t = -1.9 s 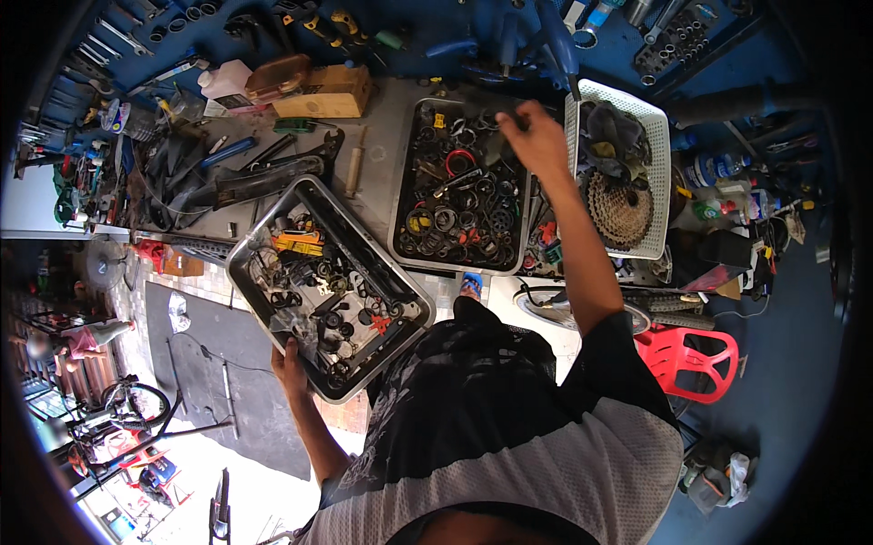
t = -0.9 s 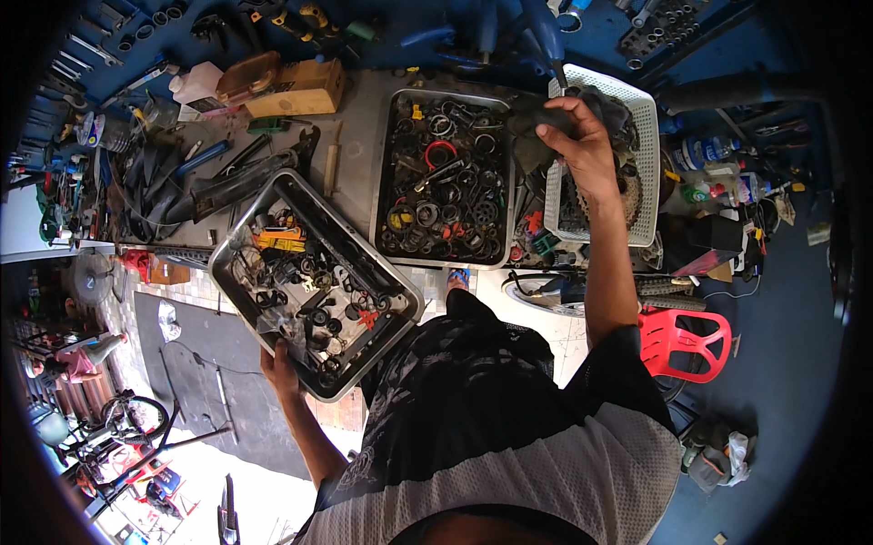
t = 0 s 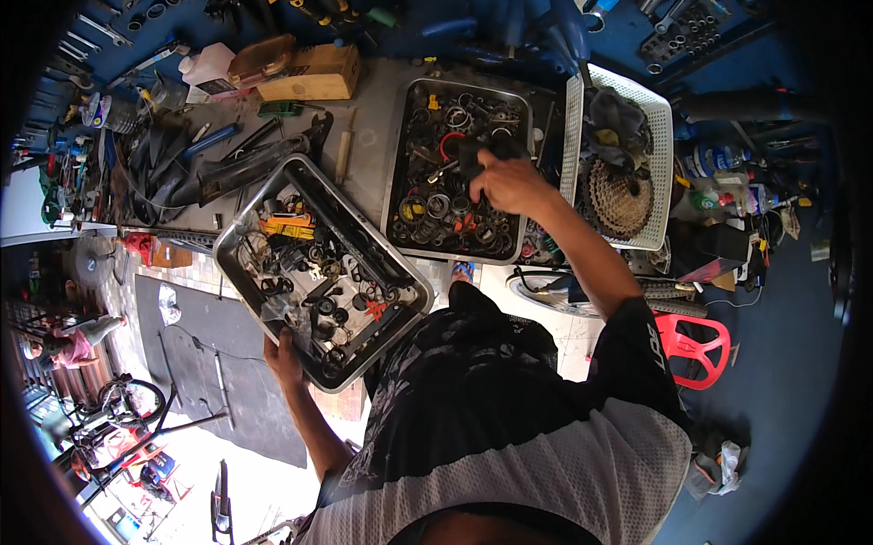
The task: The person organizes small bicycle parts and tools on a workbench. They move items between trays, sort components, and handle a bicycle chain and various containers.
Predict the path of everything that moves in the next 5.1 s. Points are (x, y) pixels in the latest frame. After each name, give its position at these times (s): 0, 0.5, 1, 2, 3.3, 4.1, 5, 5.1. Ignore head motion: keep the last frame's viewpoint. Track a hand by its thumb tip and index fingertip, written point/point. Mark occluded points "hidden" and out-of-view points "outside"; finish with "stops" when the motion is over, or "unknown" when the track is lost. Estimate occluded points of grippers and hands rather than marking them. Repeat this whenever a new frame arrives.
small dark flat sheet: (486, 159) (494, 143) (484, 136) (457, 166) (458, 155) (463, 186) (429, 192) (440, 181)
right hand: (498, 193)/(475, 192) (472, 203)/(472, 163) (467, 152)/(475, 132) (431, 211)/(434, 192) (467, 190)/(441, 179) (466, 229)/(463, 170) (422, 225)/(409, 199) (437, 212)/(437, 190)

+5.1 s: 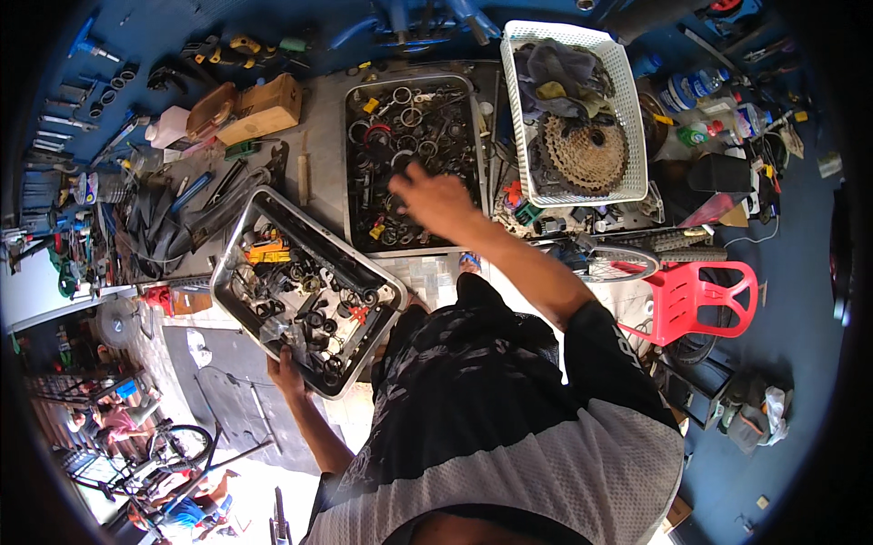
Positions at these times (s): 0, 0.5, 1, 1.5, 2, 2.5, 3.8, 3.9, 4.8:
small dark flat sheet: (397, 180) (440, 111) (425, 123) (410, 130) (414, 148) (407, 153) (415, 119) (419, 117) (417, 168)
right hand: (402, 210)/(397, 189) (419, 113)/(426, 84) (427, 143)/(423, 121) (415, 145)/(407, 122) (429, 161)/(413, 144) (417, 160)/(404, 143) (427, 127)/(411, 107) (433, 133)/(415, 109) (374, 248)/(385, 211)

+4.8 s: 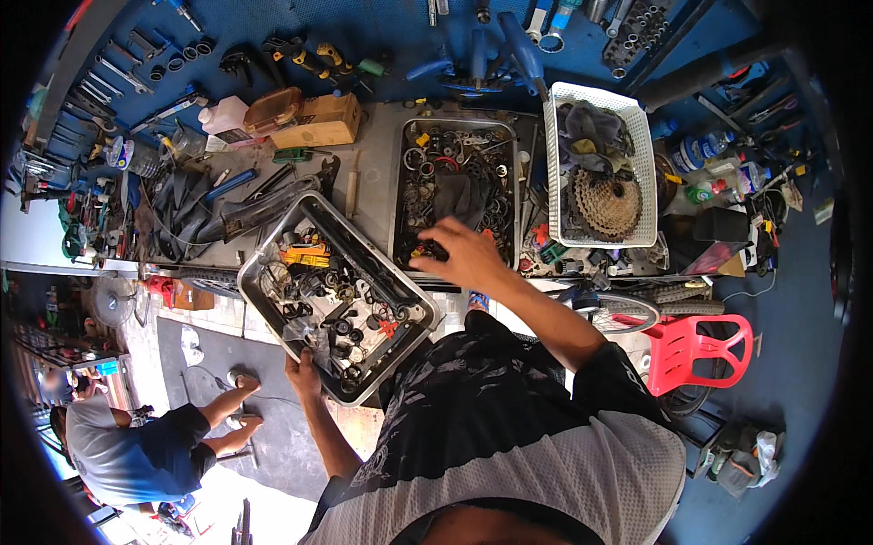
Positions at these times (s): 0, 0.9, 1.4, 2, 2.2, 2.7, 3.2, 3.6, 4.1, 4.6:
metal tray with small parts and orange tools: (338, 297) (337, 298) (401, 239) (454, 200) (456, 200) (452, 206) (365, 243) (318, 307) (351, 272) (448, 212)
metal tray with dark rings and parts: (456, 195) (456, 195) (456, 195) hidden hidden hidden hidden (325, 316) (353, 280) (451, 221)
left hand: (305, 349)/(300, 337) (298, 345)/(302, 343) (332, 265)/(333, 266) (400, 206)/(396, 195) (404, 205)/(390, 198) (396, 208)/(380, 208) (295, 288)/(298, 290) (267, 362)/(271, 363) (289, 320)/(292, 326) (377, 231)/(374, 235)
right hand: (416, 266)/(426, 235) (396, 288)/(408, 271) (472, 266)/(493, 261) (526, 234)/(537, 234) (521, 237)/(534, 225) (514, 233)/(517, 227) (423, 263)/(428, 251) (372, 306)/(380, 290) (415, 286)/(418, 272) (507, 248)/(505, 246)

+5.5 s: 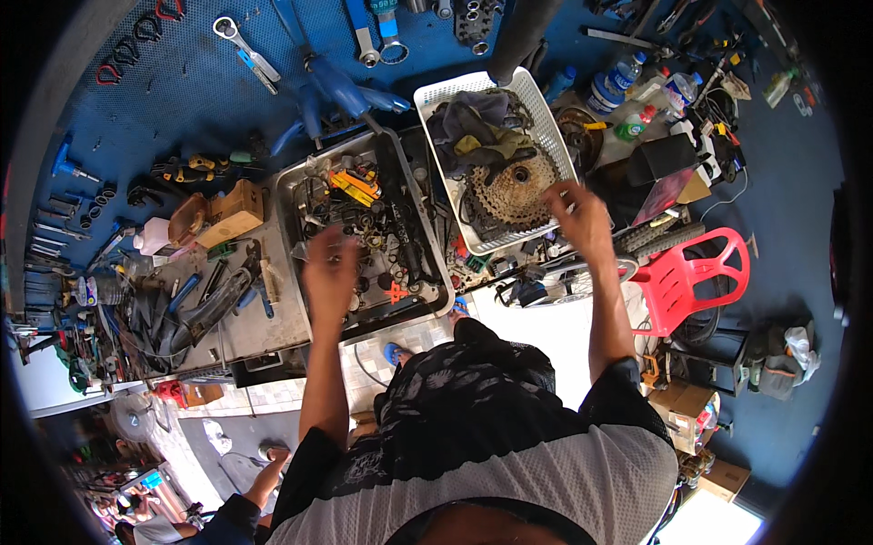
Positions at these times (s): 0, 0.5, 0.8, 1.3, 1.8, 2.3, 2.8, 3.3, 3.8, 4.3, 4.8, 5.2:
white plastic basket with cassette and rags: (498, 161) (498, 155) (514, 189) (365, 242) (339, 236) (330, 248) stops
dark grey rag: hidden hidden hidden (477, 166) (477, 166) (472, 174) (208, 274) (317, 210) (309, 219) stops
long clear plastic bag with label: hidden hidden hidden (533, 142) (533, 142) (533, 142) (533, 142) (514, 133) (547, 121) (548, 204) (374, 246) (343, 231)
brown cardboard piece: hidden hidden hidden (484, 126) (484, 126) (484, 126) (484, 126) (484, 126) (479, 128) (428, 135) (285, 251) (282, 211)
left hand: (354, 243)/(334, 227) (452, 195)/(441, 192) (459, 237)/(448, 234) (304, 289)/(300, 283) (281, 279)/(275, 277) (440, 258)/(391, 207) (237, 247)/(217, 226) (378, 225)/(342, 191) (455, 158)/(473, 134) (420, 148)/(416, 144) (277, 273)/(268, 272) (243, 218)/(230, 214)
right hand: (546, 202)/(550, 198) (561, 159)/(559, 151) (588, 192)/(585, 185) (443, 246)/(445, 238) (414, 227)/(428, 207) (471, 184)/(474, 160) (483, 221)/(473, 188) (519, 129)/(515, 118) (565, 118)/(562, 111) (551, 180)/(545, 176) (363, 228)/(360, 217) (455, 249)/(450, 226)

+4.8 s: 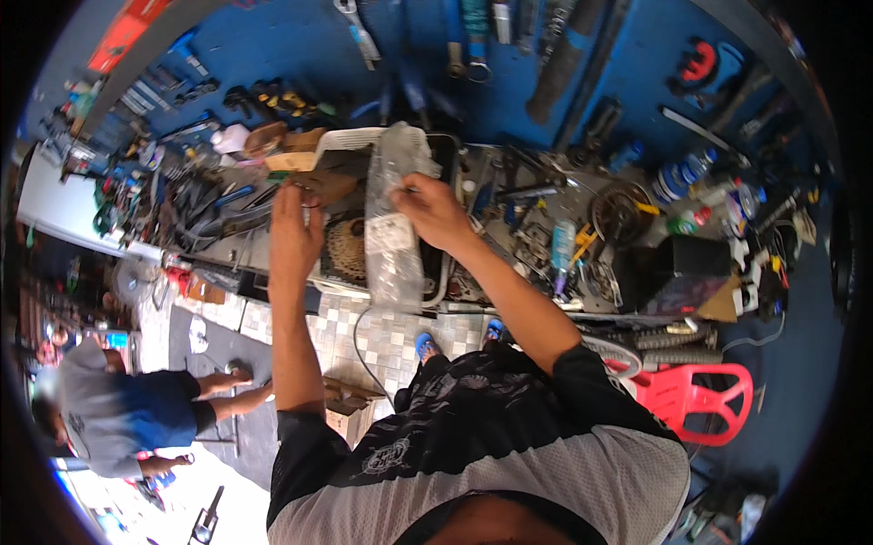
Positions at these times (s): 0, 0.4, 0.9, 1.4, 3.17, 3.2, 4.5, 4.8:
long clear plastic bag with label: (396, 221) (383, 202) stops
brown cardboard piece: (322, 187) (335, 159) (536, 278) (619, 453) hidden hidden hidden hidden
left hand: (312, 206)/(306, 201) (307, 154)/(298, 146) (490, 235)/(477, 234) (584, 379)/(605, 348) (475, 407)/(459, 410) (471, 404)/(455, 407) (510, 380)/(508, 375) (497, 328)/(497, 315)
right hand: (394, 203)/(396, 195) (462, 256)/(468, 236) (536, 306)/(543, 278) (606, 460)/(599, 455) (510, 408)/(515, 400) (505, 407)/(510, 399) (563, 374)/(566, 359) (552, 342)/(557, 325)

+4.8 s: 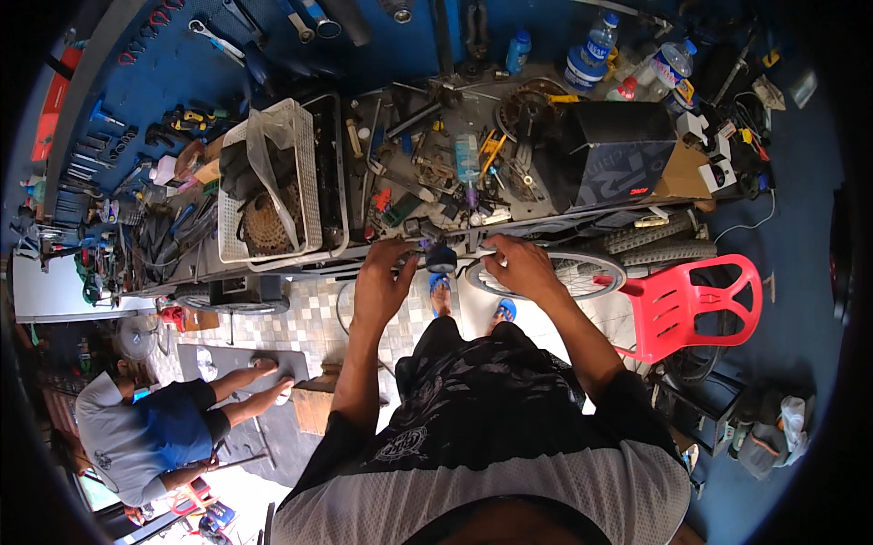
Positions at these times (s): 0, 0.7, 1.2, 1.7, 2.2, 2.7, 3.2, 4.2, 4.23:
small blue bottle with purple cap: (468, 163) (469, 156) (461, 155) (458, 144) (441, 110) (424, 79) stops
black-handled metal tool: (415, 119) (418, 116) (388, 117) (387, 112) (374, 109) (374, 109) hidden hidden hidden
left hand: (414, 259)/(410, 246) (427, 151)/(412, 150) (407, 153)/(392, 155) (411, 142)/(394, 146) (393, 185)/(373, 205) (134, 72)/(106, 75) unknown
right hand: (486, 262)/(489, 243) (472, 198)/(484, 179) (474, 193)/(483, 166) (475, 165)/(486, 152) (450, 99)/(458, 82) outside outside outside outside

